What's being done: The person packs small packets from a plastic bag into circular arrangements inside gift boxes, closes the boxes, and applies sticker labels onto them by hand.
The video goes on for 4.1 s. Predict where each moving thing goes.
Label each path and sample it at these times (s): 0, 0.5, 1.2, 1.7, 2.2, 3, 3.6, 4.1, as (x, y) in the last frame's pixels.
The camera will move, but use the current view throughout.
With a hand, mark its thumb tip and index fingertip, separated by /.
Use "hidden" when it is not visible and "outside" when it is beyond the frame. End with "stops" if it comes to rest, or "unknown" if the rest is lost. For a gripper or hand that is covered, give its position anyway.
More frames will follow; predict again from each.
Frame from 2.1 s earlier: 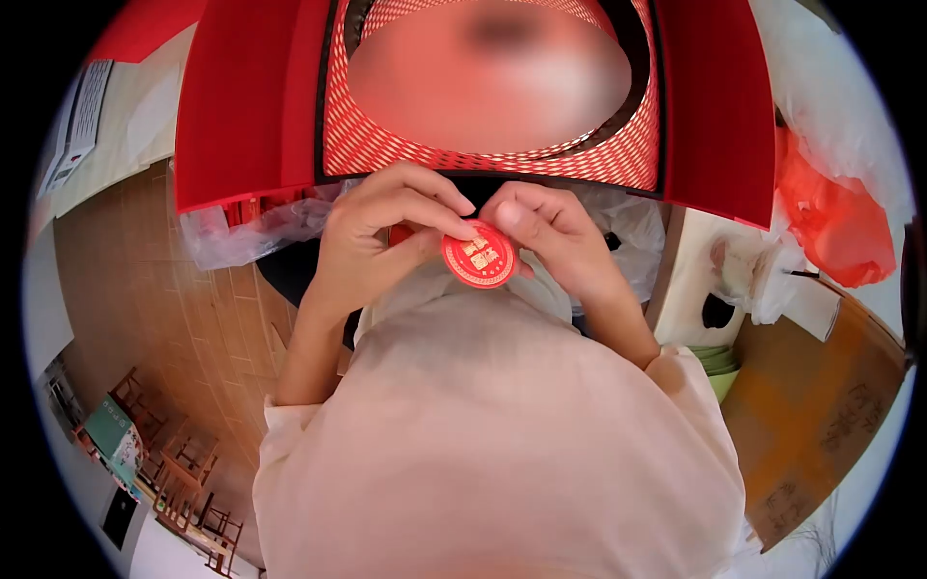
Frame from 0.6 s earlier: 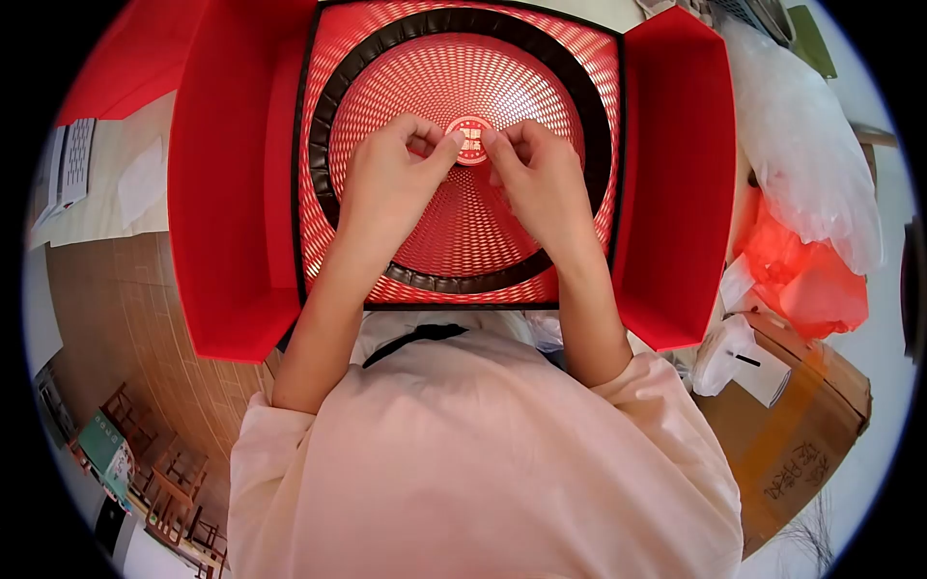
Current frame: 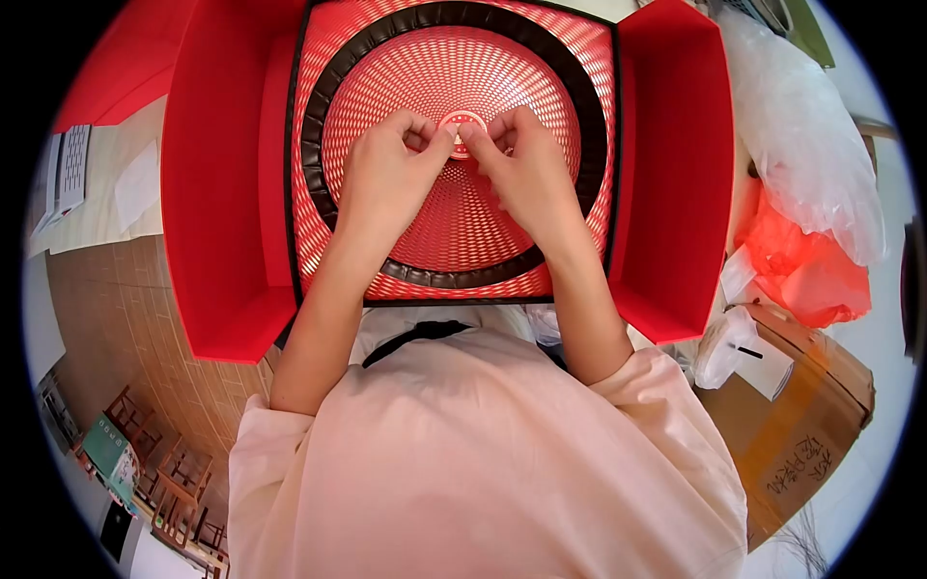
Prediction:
round red and gold sticker: (462, 135) (461, 131) (465, 104) stops
bunch of small red packets: hidden hidden hidden hidden hidden (259, 264) (247, 314) (260, 328)
left hand: (450, 131)/(433, 142) (446, 126)/(431, 139) (328, 364)/(331, 353) (303, 384)/(303, 377) (266, 288)/(252, 286) (267, 323)/(260, 317) (253, 313)/(236, 296) (272, 326)/(236, 326)
right hand: (467, 132)/(489, 145) (467, 119)/(486, 125) (552, 94)/(556, 84) (346, 280)/(343, 280) (258, 263)/(260, 257) (258, 278)/(249, 250) (236, 318)/(227, 297) (226, 304)/(239, 304)

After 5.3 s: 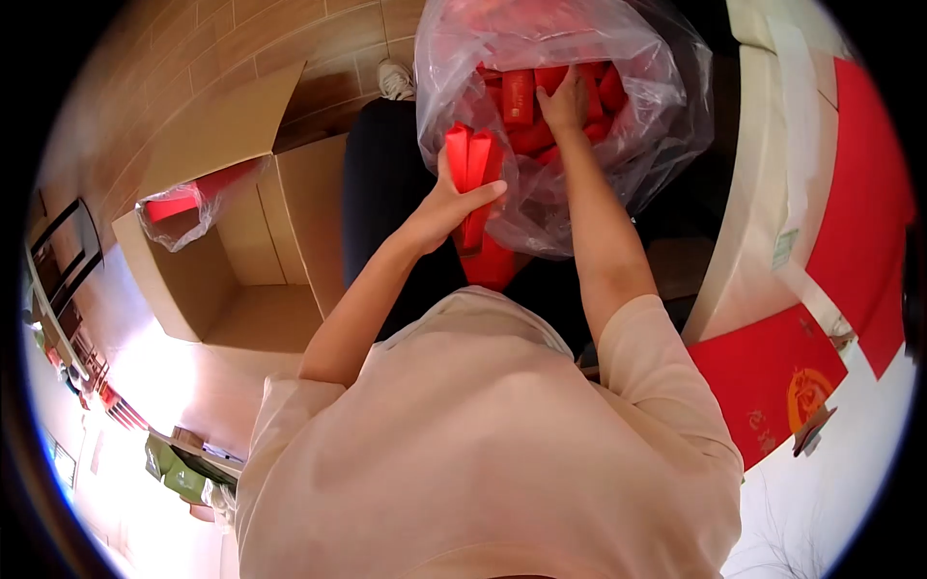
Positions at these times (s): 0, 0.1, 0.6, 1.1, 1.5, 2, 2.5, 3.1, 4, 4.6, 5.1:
bunch of small red packets: (472, 171) (475, 150) (491, 129) (498, 148) (542, 277) (635, 519) (749, 452) (743, 454) hidden hidden hidden
left hand: (505, 186)/(468, 144) (505, 162)/(471, 128) (518, 140)/(474, 113) (510, 131)/(522, 141) (536, 256)/(548, 234) (592, 509)/(652, 527) (747, 441)/(777, 396) (735, 427)/(759, 399) (466, 198)/(480, 186) (487, 148)/(500, 142) (483, 134)/(475, 116)
right hand: (531, 85)/(569, 62) (531, 86)/(566, 64) (567, 101)/(589, 97) (552, 146)/(595, 129) (553, 315)/(561, 287) (623, 524)/(664, 524) (748, 432)/(754, 422) (743, 421)/(750, 427) (556, 95)/(575, 72) (555, 27)/outside (518, 171)/(537, 145)

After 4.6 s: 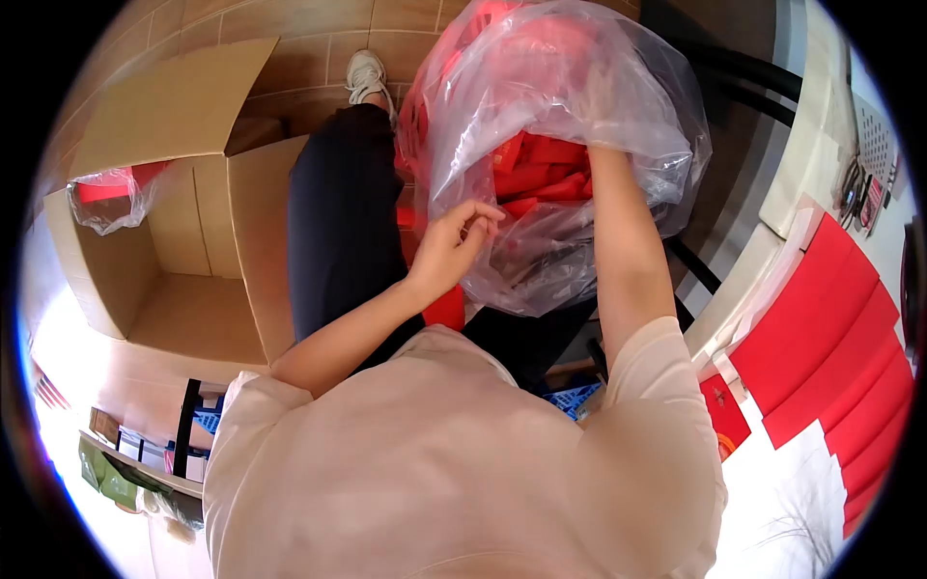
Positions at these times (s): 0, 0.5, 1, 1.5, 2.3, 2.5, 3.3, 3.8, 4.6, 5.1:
bunch of small red packets: hidden (525, 221) (503, 332) (510, 346) (482, 441) (457, 415) (459, 316) (460, 284) (544, 512) (668, 453)
left hand: (483, 225)/(496, 220) (480, 208)/(471, 179) (528, 311)/(511, 243) (530, 349)/(481, 279) (481, 438)/(504, 422) (452, 399)/(484, 379) (451, 311)/(462, 283) (469, 292)/(472, 257) (506, 499)/(550, 481) (650, 485)/(687, 455)
right hand: (568, 85)/(592, 58) (498, 240)/(519, 211) (481, 367)/(505, 309) (493, 375)/(537, 341) (519, 399)/(530, 400) (548, 373)/(569, 366) (533, 130)/(548, 132) (543, 173)/(570, 163) (535, 529)/(573, 515) (648, 483)/(657, 476)

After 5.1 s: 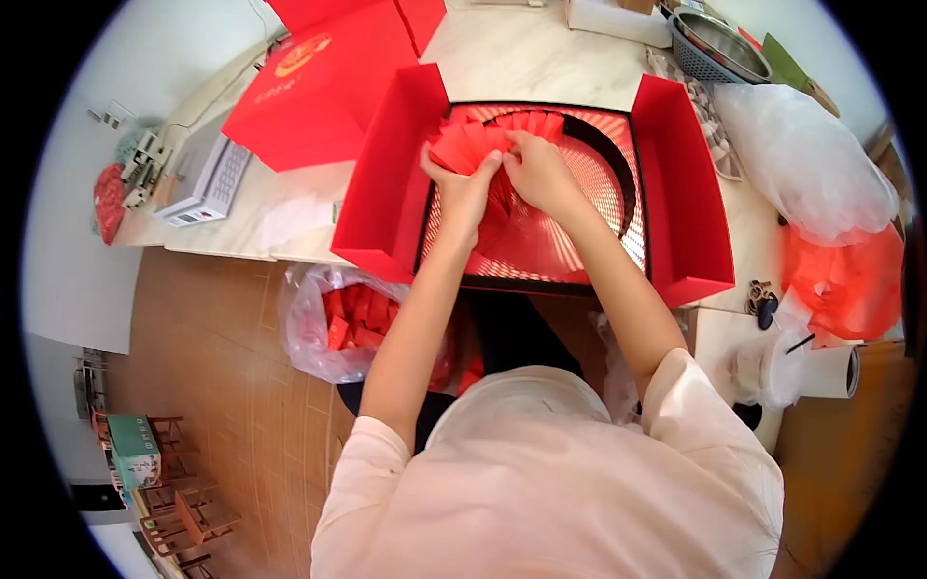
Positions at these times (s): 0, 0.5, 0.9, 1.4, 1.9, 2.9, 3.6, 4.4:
bunch of small red packets: (532, 126) (532, 126) (548, 135) (545, 130) (545, 128) (397, 202) hidden hidden
bunch of small red packets: (471, 151) (491, 150) (489, 151) (489, 148) (488, 143) (384, 217) hidden hidden
left hand: (498, 153)/(429, 146) (501, 159)/(459, 166) (519, 236)/(481, 173) (494, 221)/(481, 164) (510, 210)/(480, 155) (420, 334)/(422, 324) (349, 366)/(347, 359) (356, 365)/(357, 370)
right hand: (506, 154)/(510, 135) (508, 157)/(511, 130) (556, 139)/(570, 115) (504, 208)/(519, 125) (505, 202)/(514, 140) (408, 179)/(411, 160) (332, 323)/(339, 323) (380, 376)/(370, 371)

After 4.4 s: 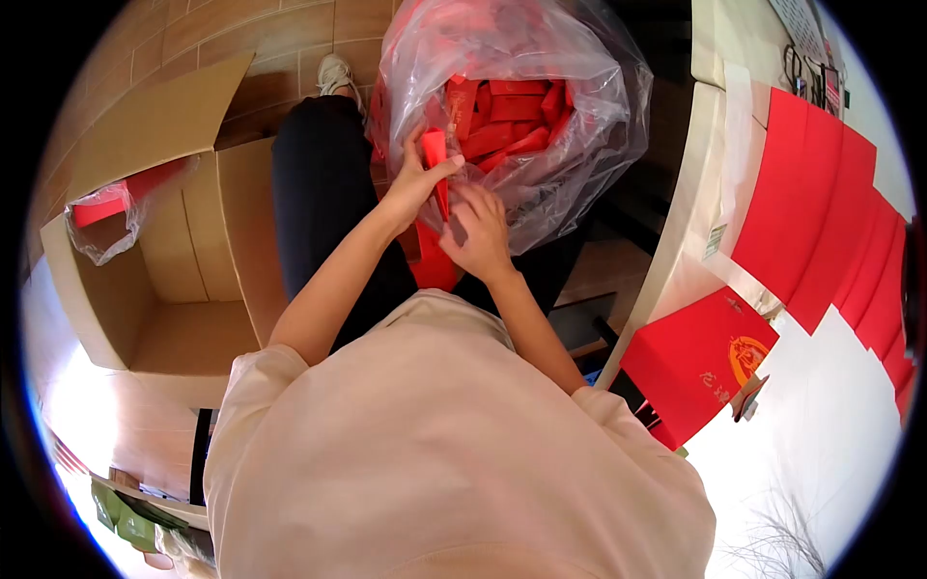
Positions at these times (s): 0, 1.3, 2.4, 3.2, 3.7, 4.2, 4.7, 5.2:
bunch of small red packets: (436, 166) (432, 161) (421, 148) (432, 140) (438, 138) (507, 237) (653, 501) (669, 395)
left hand: (455, 159)/(427, 129) (448, 141)/(439, 133) (419, 119)/(429, 121) (445, 129)/(432, 124) (449, 126)/(447, 122) (525, 260)/(496, 175) (604, 503)/(659, 482) (629, 439)/(672, 429)
right hand: (452, 221)/(458, 202) (458, 194)/(450, 187) (457, 104)/(473, 100) (495, 91)/(519, 73) (516, 119)/(527, 103) (524, 313)/(555, 282) (625, 509)/(678, 514) (682, 397)/(699, 386)

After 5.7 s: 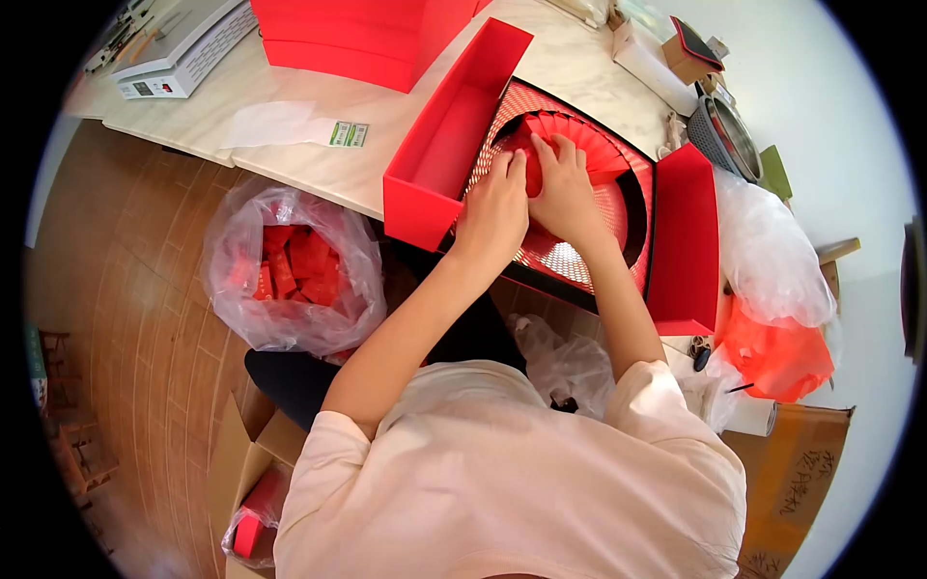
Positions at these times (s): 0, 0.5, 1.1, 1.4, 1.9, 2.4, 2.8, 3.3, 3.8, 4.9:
bunch of small red packets: (527, 162) (539, 190) (535, 208) (522, 180) (511, 161) hidden hidden hidden hidden hidden
left hand: (517, 185)/(517, 142) (531, 194)/(518, 157) (534, 182)/(520, 140) (504, 200)/(494, 165) (504, 203)/(492, 173) (378, 322)/(371, 302) (285, 312)/(274, 302) (280, 309)/(279, 303) (249, 324)/(258, 312) (259, 318)/(286, 307)
right hand: (519, 189)/(539, 136) (563, 196)/(565, 195) (552, 177)/(560, 180) (541, 209)/(548, 190) (518, 194)/(517, 159) (346, 310)/(334, 314) (278, 242)/(274, 228) (300, 215)/(295, 204) (292, 268)/(298, 260) (303, 294)/(300, 287)

